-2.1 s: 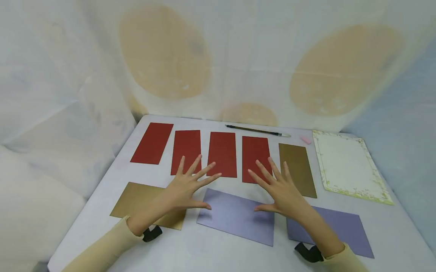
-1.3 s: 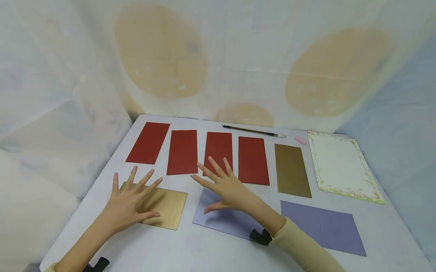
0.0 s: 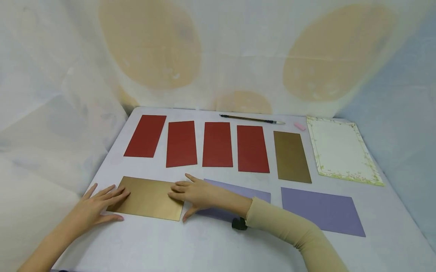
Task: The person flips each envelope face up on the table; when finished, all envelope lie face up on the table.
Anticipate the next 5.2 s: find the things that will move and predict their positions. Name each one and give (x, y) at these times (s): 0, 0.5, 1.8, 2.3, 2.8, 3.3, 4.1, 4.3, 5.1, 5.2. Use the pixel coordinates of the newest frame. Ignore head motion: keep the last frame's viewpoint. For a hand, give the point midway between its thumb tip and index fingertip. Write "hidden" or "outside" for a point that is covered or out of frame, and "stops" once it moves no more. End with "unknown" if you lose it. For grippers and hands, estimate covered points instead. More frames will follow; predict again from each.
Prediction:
gold envelope: (149, 198) (150, 199) (147, 191) (147, 191) (151, 188) (153, 192) stops
left hand: (127, 205) (127, 208) (107, 197) (109, 192) (120, 181) (129, 179) (130, 198) (130, 204) (132, 200) (134, 199)
right hand: (177, 208) (179, 207) (182, 188) (187, 188) (183, 176) (186, 182) (190, 191) (189, 197) (193, 195) (196, 194)

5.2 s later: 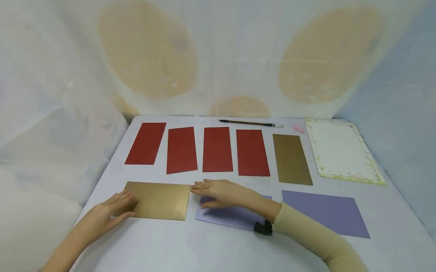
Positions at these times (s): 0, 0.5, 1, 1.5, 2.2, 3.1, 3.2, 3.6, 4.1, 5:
purple envelope: (235, 210) (235, 210) (235, 210) (235, 210) (236, 207) (236, 197) (237, 196) (238, 198) (236, 197) (235, 200)
left hand: (135, 206) (166, 200) (203, 215) (217, 214) (213, 211) (203, 196) (203, 194) (204, 195) (206, 186) (208, 188)
right hand: (197, 199) (225, 199) (259, 206) (274, 208) (271, 208) (274, 199) (277, 200) (276, 203) (271, 198) (264, 189)

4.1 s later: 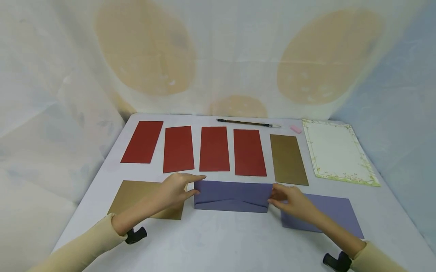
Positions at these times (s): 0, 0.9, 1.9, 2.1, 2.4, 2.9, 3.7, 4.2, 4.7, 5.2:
left hand: (203, 186) (205, 188) (203, 208) (204, 208) (217, 206) (252, 211) (292, 220) (289, 218) (286, 218) (285, 209)
right hand: (268, 198) (260, 189) (258, 205) (260, 205) (273, 205) (309, 208) (344, 223) (344, 228) (355, 227) (362, 216)

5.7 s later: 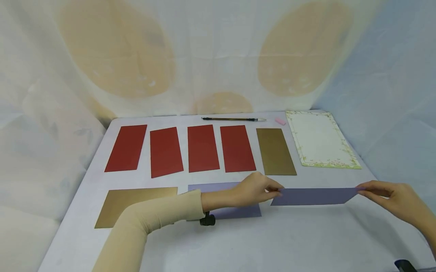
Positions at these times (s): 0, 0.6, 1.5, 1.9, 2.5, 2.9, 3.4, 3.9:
purple envelope: (315, 196) (310, 201) (304, 199) stops
left hand: (282, 194) (279, 188) (273, 185) (273, 188) (273, 215) stops
right hand: (359, 192) (346, 190) (333, 186) (333, 188) (325, 201) stops

